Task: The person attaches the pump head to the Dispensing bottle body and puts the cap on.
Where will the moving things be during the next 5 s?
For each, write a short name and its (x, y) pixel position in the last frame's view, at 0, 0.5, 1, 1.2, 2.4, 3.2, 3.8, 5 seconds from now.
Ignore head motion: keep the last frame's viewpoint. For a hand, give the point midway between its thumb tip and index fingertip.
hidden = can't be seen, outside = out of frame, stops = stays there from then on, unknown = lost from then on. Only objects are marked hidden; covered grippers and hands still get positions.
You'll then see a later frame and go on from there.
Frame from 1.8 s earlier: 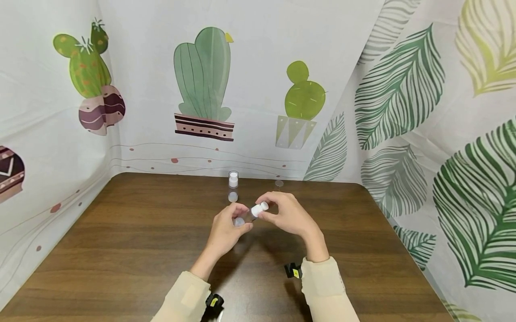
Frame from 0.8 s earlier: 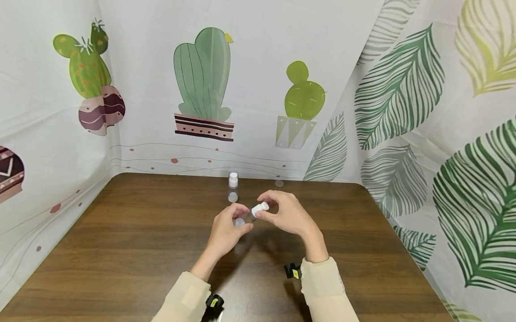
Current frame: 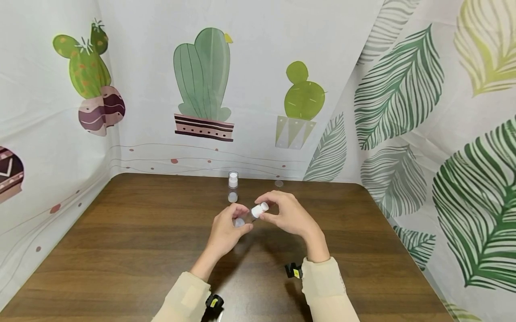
right hand: (260, 211) (259, 213) (259, 213) (259, 212) (259, 213) (260, 212) (274, 196) (280, 183)

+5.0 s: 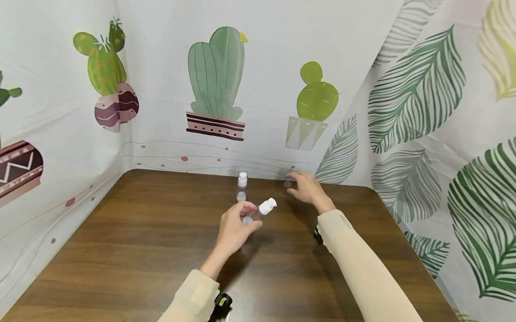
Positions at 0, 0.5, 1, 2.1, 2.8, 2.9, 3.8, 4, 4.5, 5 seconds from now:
transparent bottle cap: (288, 182) (288, 183) (288, 183) (289, 182) (287, 189) (287, 190) (280, 197) (279, 198) (274, 203) (273, 204)
right hand: (289, 183) (287, 185) (288, 186) (290, 180) (290, 186) (290, 187) (283, 195) (281, 196) (278, 199) (276, 201)

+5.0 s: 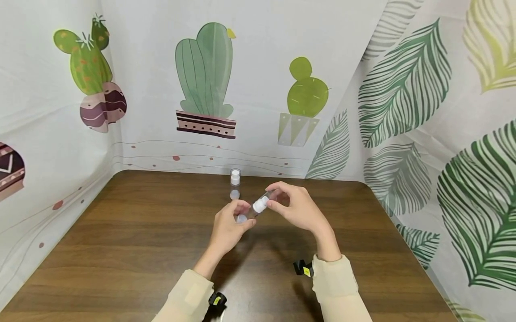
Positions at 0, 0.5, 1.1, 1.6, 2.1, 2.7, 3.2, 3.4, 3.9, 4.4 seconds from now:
clear dispensing bottle body: (248, 215) (247, 214) (247, 214) (247, 214) (247, 214) (248, 214) (250, 215) (249, 215) (229, 200) (215, 190)
white pump head: (260, 205) (261, 204) (261, 205) (261, 205) (261, 205) (261, 205) (263, 205) (261, 204) (236, 185) (216, 173)
transparent bottle cap: (263, 201) (262, 202) (262, 203) (262, 204) (263, 204) (263, 203) (265, 204) (263, 202) (237, 184) (216, 171)
left hand: (254, 215) (255, 215) (255, 215) (256, 215) (256, 215) (257, 216) (258, 216) (256, 215) (234, 199) (217, 185)
right hand: (268, 199) (266, 201) (266, 202) (267, 203) (267, 204) (266, 203) (266, 203) (268, 199) (284, 196) (304, 200)

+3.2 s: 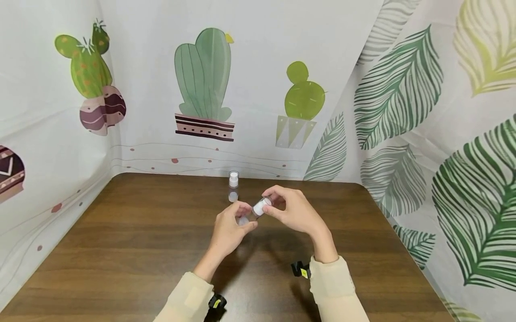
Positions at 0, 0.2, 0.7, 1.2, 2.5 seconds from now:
clear dispensing bottle body: (248, 216) (247, 217) (227, 201) (213, 192) (203, 194)
white pump head: (261, 207) (259, 205) (234, 187) (215, 175) (202, 180)
transparent bottle cap: (263, 205) (261, 203) (235, 185) (215, 173) (201, 178)
left hand: (256, 217) (254, 216) (232, 201) (216, 186) (204, 189)
right hand: (264, 204) (266, 200) (282, 197) (301, 201) (309, 208)

